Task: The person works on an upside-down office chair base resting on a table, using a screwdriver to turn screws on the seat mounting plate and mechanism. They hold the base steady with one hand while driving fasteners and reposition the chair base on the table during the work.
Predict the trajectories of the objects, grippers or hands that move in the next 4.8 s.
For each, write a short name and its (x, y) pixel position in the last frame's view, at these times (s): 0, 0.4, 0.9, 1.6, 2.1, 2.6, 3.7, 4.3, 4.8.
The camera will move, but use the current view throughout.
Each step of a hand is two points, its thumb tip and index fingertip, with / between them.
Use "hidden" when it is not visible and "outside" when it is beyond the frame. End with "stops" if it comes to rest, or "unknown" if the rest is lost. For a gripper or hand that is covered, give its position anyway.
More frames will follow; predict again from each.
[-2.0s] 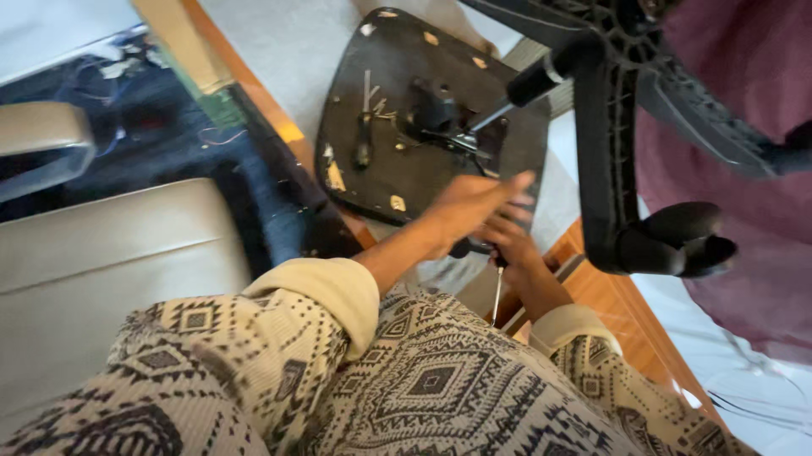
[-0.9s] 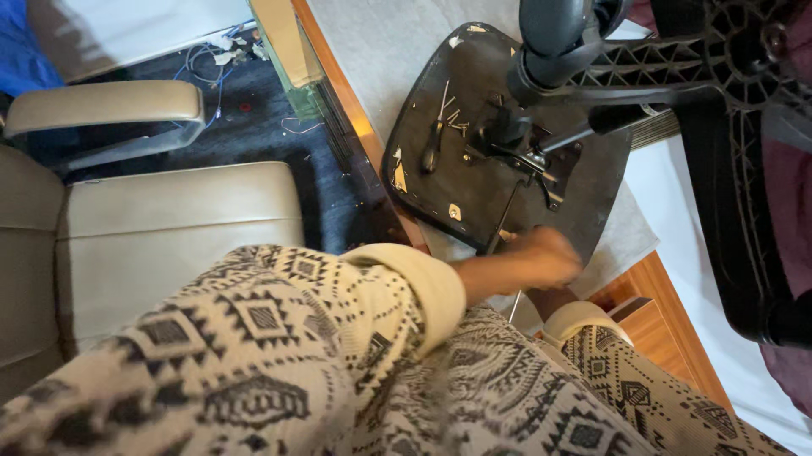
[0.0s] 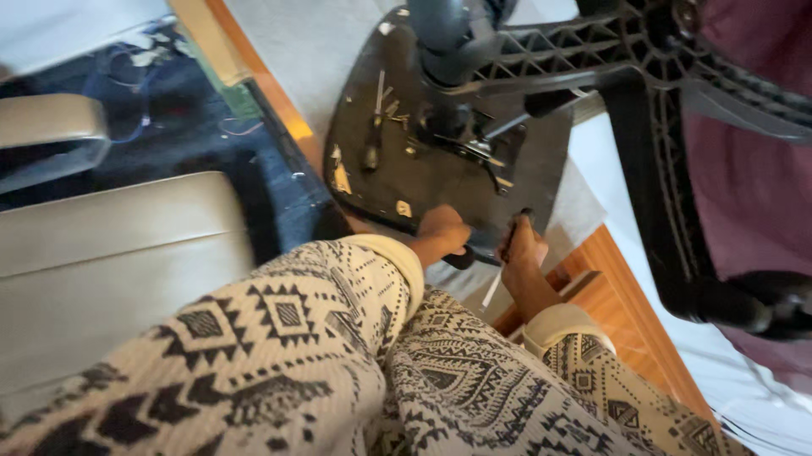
black-handled screwdriver: (506, 248) (559, 234) (542, 229) (540, 224) (528, 219) (531, 218) (534, 233) (527, 231) (527, 225)
left hand: (467, 236)/(460, 233) (468, 229)/(468, 231) (472, 221)/(470, 224) (467, 224)/(466, 226) (478, 228)/(479, 226) (529, 232)/(543, 202) (521, 244)/(555, 167) (525, 251)/(544, 164) (527, 245)/(551, 172)
right hand: (517, 209)/(511, 223) (543, 223)/(552, 226) (524, 223)/(538, 218) (522, 215)/(541, 214) (522, 202)/(544, 224) (525, 210)/(540, 236) (525, 241)/(533, 226) (532, 231)/(541, 224) (527, 218)/(541, 237)

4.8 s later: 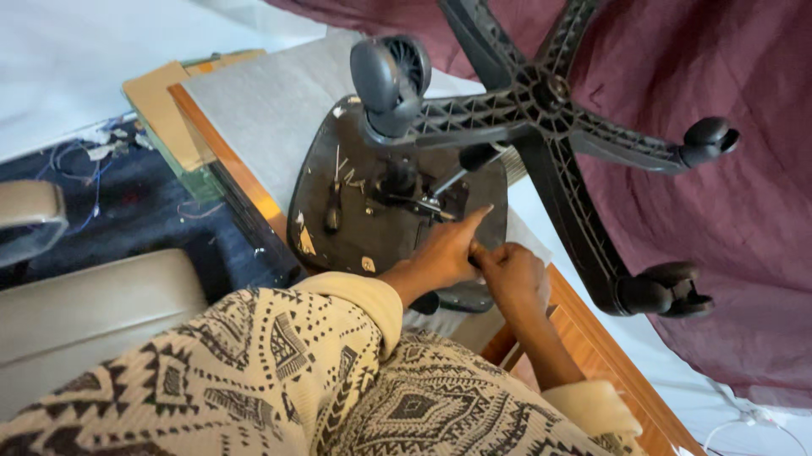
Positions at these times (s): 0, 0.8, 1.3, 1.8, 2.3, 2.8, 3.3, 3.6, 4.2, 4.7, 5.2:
left hand: (479, 276)/(488, 211) (468, 260)/(489, 192) (478, 267)/(490, 201) (483, 272)/(491, 212) (471, 267)/(483, 199) (467, 263)/(473, 204) (468, 274)/(477, 224) (466, 273)/(479, 214) (468, 269)/(483, 215) (471, 263)/(475, 246) (471, 277)/(469, 242)
right hand: (474, 250)/(489, 266) (472, 255)/(475, 244) (474, 250)/(487, 257) (475, 250)/(485, 257) (468, 253)/(477, 245) (473, 257)/(470, 243) (463, 254)/(482, 251) (470, 256)/(472, 247) (473, 256)/(476, 244) (464, 254)/(480, 237) (461, 261)/(478, 264)

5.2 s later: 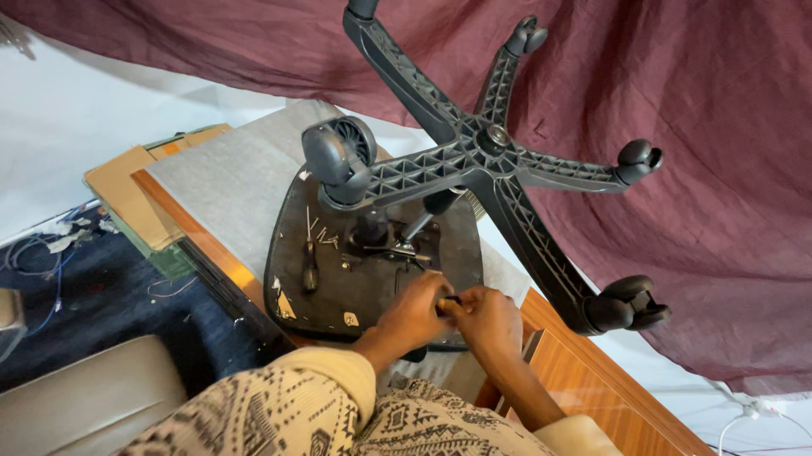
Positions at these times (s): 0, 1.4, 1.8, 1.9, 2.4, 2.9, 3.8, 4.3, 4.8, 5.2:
black-handled screwdriver: (448, 303) (444, 286) (448, 292) (452, 290) (451, 295) (452, 293) (434, 292) (451, 294) (461, 296) (472, 301)
left hand: (455, 318)/(447, 283) (450, 298)/(451, 270) (447, 303)/(451, 246) (454, 307)/(454, 251) (451, 303)/(448, 237) (442, 303)/(443, 245) (428, 302)/(440, 240) (448, 303)/(456, 259) (459, 309)/(468, 270) (463, 315)/(472, 260)
right hand: (442, 304)/(459, 304) (441, 295)/(462, 303) (450, 296)/(450, 284) (450, 294)/(456, 292) (447, 300)/(451, 285) (443, 289)/(456, 284) (425, 295)/(428, 283) (446, 294)/(458, 295) (460, 297)/(466, 301) (468, 304)/(465, 293)

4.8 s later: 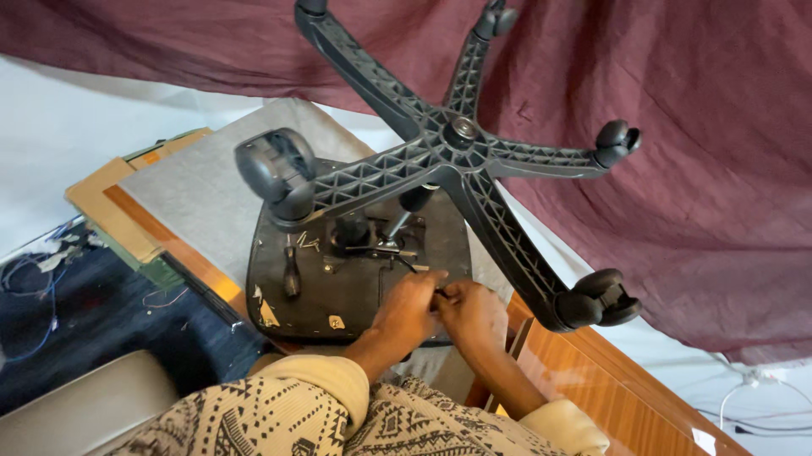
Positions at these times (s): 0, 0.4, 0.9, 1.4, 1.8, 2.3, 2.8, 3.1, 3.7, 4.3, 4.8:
black-handled screwdriver: (439, 296) (450, 301) (435, 301) (430, 303) (426, 303) (429, 310) (428, 309) (427, 308) (422, 305) (426, 307) (423, 299)
left hand: (438, 309)/(445, 269) (442, 316)/(448, 259) (423, 311)/(432, 264) (427, 318)/(435, 277) (419, 320)/(420, 265) (422, 316)/(420, 247) (432, 319)/(434, 277) (423, 319)/(418, 258) (418, 315)/(418, 259) (418, 317)/(421, 263) (422, 318)/(420, 282)
right hand: (437, 298)/(445, 300) (446, 305)/(443, 293) (429, 310)/(436, 291) (428, 305)/(444, 306) (423, 308)/(427, 304) (429, 312)/(425, 300) (425, 304)/(442, 309) (426, 311)/(426, 295) (421, 311)/(427, 297) (420, 309)/(428, 299) (415, 308)/(428, 295)

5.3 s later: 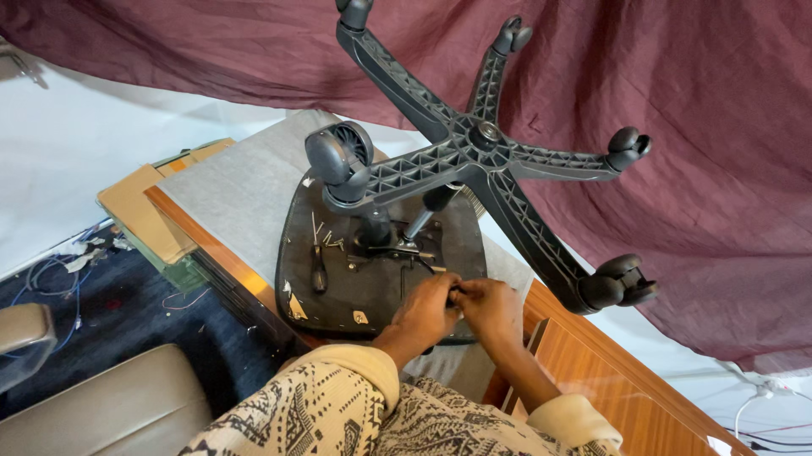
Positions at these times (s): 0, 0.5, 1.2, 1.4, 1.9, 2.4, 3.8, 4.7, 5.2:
left hand: (457, 307)/(458, 281) (458, 311)/(454, 276) (454, 295)/(466, 258) (451, 302)/(457, 260) (463, 312)/(459, 292) (458, 313)/(462, 275) (453, 300)/(453, 256) (452, 301)/(452, 269) (461, 301)/(461, 267)
right hand: (454, 293)/(460, 284) (454, 295)/(462, 285) (458, 294)/(464, 288) (453, 297)/(457, 287) (462, 293)/(471, 294) (457, 304)/(461, 303) (455, 300)/(454, 290) stops

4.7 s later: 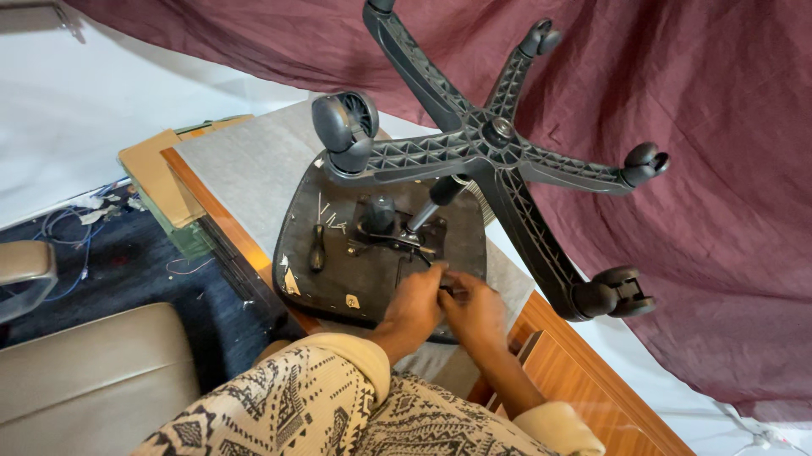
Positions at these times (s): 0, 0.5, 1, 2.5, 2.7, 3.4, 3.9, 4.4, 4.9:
black-handled screwdriver: (447, 289) (449, 292) (454, 292) (426, 262) (389, 262) (302, 257) (284, 231) stops
left hand: (439, 296)/(443, 265) (447, 298)/(452, 263) (453, 304)/(461, 275) (398, 266)/(407, 288) (397, 246)/(408, 266) (315, 265)/(310, 291) (286, 247)/(273, 262) (285, 252)/(275, 268) (285, 242)/(278, 254)
right hand: (442, 292)/(445, 278) (448, 294)/(444, 283) (451, 295)/(461, 293) (433, 262)/(444, 251) (387, 280)/(397, 266) (335, 232)/(343, 215) (322, 219)/(326, 211) (323, 229)/(333, 225) (322, 216)/(326, 209)

